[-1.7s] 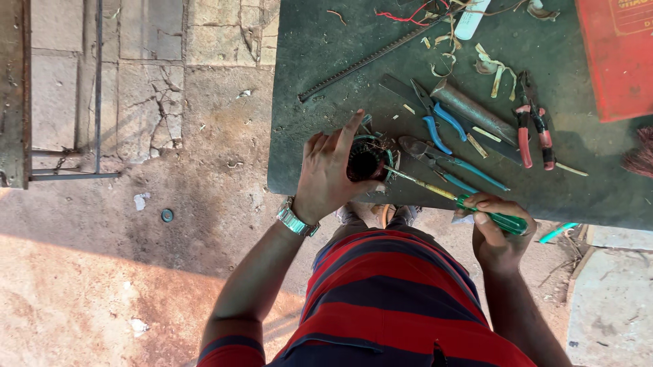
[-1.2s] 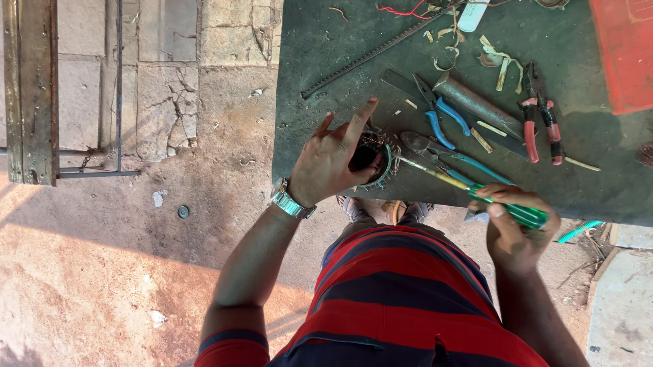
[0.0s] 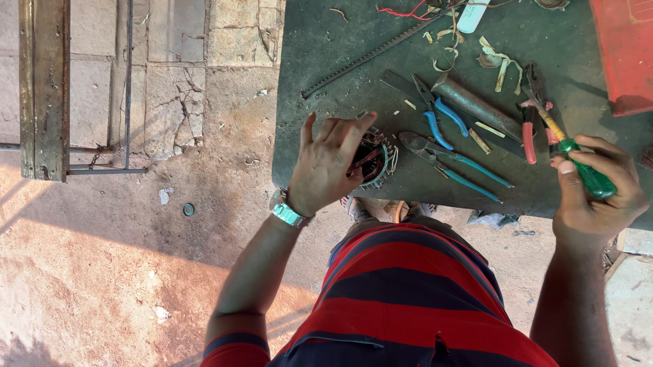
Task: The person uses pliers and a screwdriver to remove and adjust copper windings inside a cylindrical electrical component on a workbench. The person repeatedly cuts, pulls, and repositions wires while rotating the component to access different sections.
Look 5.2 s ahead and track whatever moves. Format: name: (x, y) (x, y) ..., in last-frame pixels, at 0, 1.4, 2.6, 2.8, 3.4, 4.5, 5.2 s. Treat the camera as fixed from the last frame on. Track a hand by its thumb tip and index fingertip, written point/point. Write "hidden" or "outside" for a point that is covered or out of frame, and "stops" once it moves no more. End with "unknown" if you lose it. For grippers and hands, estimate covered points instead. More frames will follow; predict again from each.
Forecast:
cylindrical motor stator with copper windings: (370, 159) (358, 155) (358, 155) (358, 155) (358, 155) (389, 169) (382, 159)
green-handled screwdriver: (566, 146) (602, 89) stops
teal long-handled cutters: (449, 163) (446, 163) (379, 183) (376, 183) (386, 190) (415, 216) (412, 202)
left hand: (356, 164)/(367, 109) (433, 214)/(433, 201) (427, 214)/(446, 216) (424, 216)/(443, 221) (425, 219)/(443, 225) (439, 227)/(444, 233) (375, 205)/(378, 205)
right hand: (564, 162)/(571, 157) (455, 189)/(454, 179) (421, 148)/(426, 134) (416, 157)/(423, 141) (445, 205)/(423, 174) (430, 275)/(444, 271) (425, 247)/(432, 262)

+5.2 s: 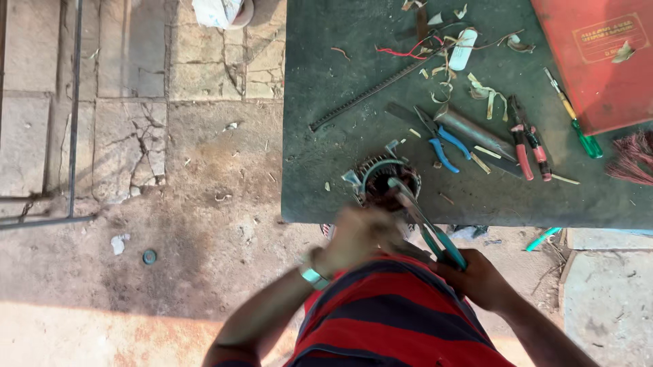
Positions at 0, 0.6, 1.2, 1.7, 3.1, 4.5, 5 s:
teal long-handled cutters: (423, 223) (421, 200) (426, 200) (421, 214) (450, 213) (428, 217) (420, 206)
left hand: (401, 230)/(400, 230) (394, 138)/(391, 133) (385, 131)/(383, 131) (382, 137)/(376, 133) (386, 129)/(385, 127) (391, 138)/(388, 136) (384, 132)/(380, 139)
right hand: (436, 266)/(443, 279) (425, 224)/(419, 214) (453, 239)/(450, 229) (455, 261)/(438, 245) (479, 255)/(451, 218) (454, 259)/(428, 232) (441, 251)/(420, 220)

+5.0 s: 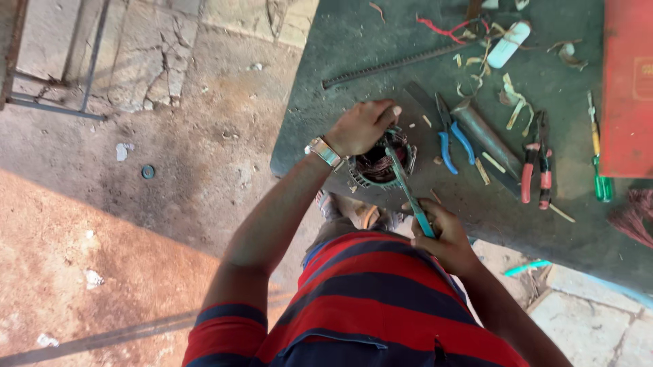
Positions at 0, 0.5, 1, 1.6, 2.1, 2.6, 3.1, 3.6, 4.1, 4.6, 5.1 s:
teal long-handled cutters: (411, 197) (429, 208) (411, 194) (413, 203) (409, 208) (408, 200) (403, 199) (402, 196) (410, 201) (458, 212) (443, 157)
left hand: (399, 110)/(393, 118) (399, 109)/(395, 113) (404, 111)/(399, 117) (407, 120)/(405, 121) (403, 126)/(400, 124) (373, 94)/(377, 90) (396, 236)/(413, 217) (413, 242)/(425, 234) (423, 239)/(427, 236) (396, 199)/(374, 197) (389, 192)/(379, 170)
right hand: (416, 247)/(407, 211) (443, 230)/(447, 189) (419, 240)/(414, 209) (423, 248)/(412, 224) (420, 248)/(410, 223) (398, 229)/(409, 213) (405, 221)/(406, 214) (407, 218)/(406, 225) (427, 224)/(427, 213) (482, 235)/(482, 214) (446, 167)/(451, 150)

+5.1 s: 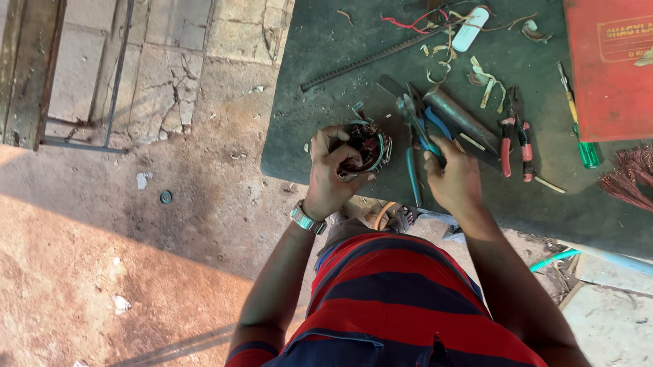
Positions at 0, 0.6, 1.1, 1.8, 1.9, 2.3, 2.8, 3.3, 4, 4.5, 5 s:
red and black pliers: (515, 134) (514, 126) (518, 165) (384, 189) (383, 183) (379, 182) (377, 183) (384, 186) (524, 151) (523, 141) (523, 141)
left hand: (371, 181)/(357, 160) (374, 182)/(353, 170) (366, 183)/(355, 168) (367, 185)/(356, 169) (367, 185)/(358, 167) (368, 186)/(360, 166) (366, 185)/(357, 167) (367, 187)/(356, 172) (355, 168)/(352, 134) (352, 164)/(341, 120) (355, 151)/(336, 115)
right hand: (428, 153)/(431, 136) (488, 154)/(534, 118) (492, 177)/(488, 160) (386, 208)/(390, 217) (383, 201)/(390, 212) (379, 198)/(381, 209) (368, 211)/(374, 207) (377, 202)/(372, 200) (507, 165)/(522, 156) (372, 167)/(387, 108) (362, 151)/(361, 109)

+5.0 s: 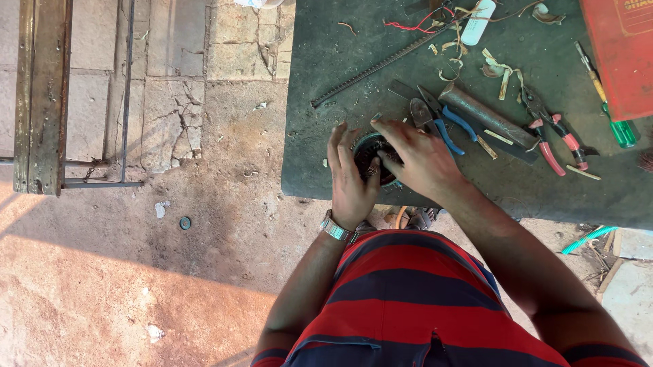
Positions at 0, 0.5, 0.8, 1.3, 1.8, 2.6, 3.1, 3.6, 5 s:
cylindrical motor stator with copper windings: (377, 159) (382, 163) (377, 160) (377, 161) (384, 159) (408, 165) (410, 163) (400, 164) (388, 157)
green-handled screwdriver: (603, 97) (603, 97) (603, 97) (611, 107) (615, 117) (420, 170) (450, 166) (489, 169) (547, 169)
left hand: (376, 160)/(352, 127) (367, 164)/(325, 138) (382, 171)/(332, 132) (393, 177)/(365, 111) (391, 173)/(373, 106) (405, 207)/(365, 137) (405, 207)/(365, 135) (406, 205)/(360, 138) (391, 176)/(391, 89)
right hand: (383, 159)/(377, 118) (387, 143)/(383, 120) (404, 155)/(412, 106) (617, 135)/(640, 121) (618, 134)/(637, 122) (444, 178)/(457, 156) (483, 178)/(505, 160) (544, 174)/(545, 164) (614, 177)/(583, 167)

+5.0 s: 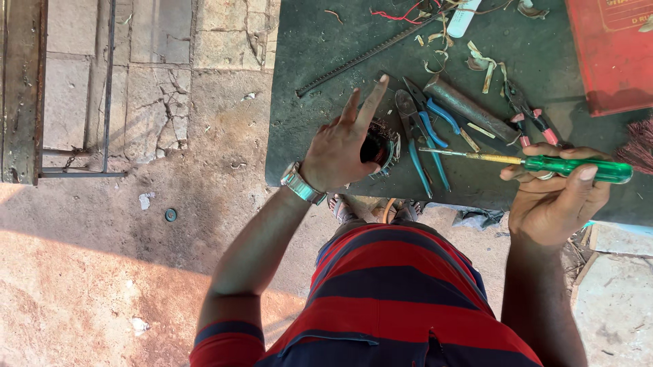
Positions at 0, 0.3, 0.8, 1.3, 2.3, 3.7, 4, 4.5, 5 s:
green-handled screwdriver: (525, 161) (544, 169) (551, 167) (547, 161) (578, 104) (539, 116) stops
teal long-handled cutters: (419, 140) (419, 140) (419, 140) (419, 140) (419, 140) (444, 169) (431, 178) (403, 171) (400, 180)
left hand: (376, 168)/(376, 79) (371, 168)/(382, 74) (372, 161)/(394, 84) (370, 154)/(383, 81) (366, 147)/(355, 84) (434, 197)/(434, 180) (444, 202)/(453, 201) (429, 205)/(442, 206) (418, 202)/(432, 207)
right hand: (589, 170)/(560, 160) (601, 178)/(572, 169) (603, 179)/(576, 169) (601, 171)/(572, 165) (568, 136)/(566, 129) (475, 208)/(476, 207) (474, 187)/(472, 164) (411, 135)/(407, 131) (411, 189)/(404, 166)

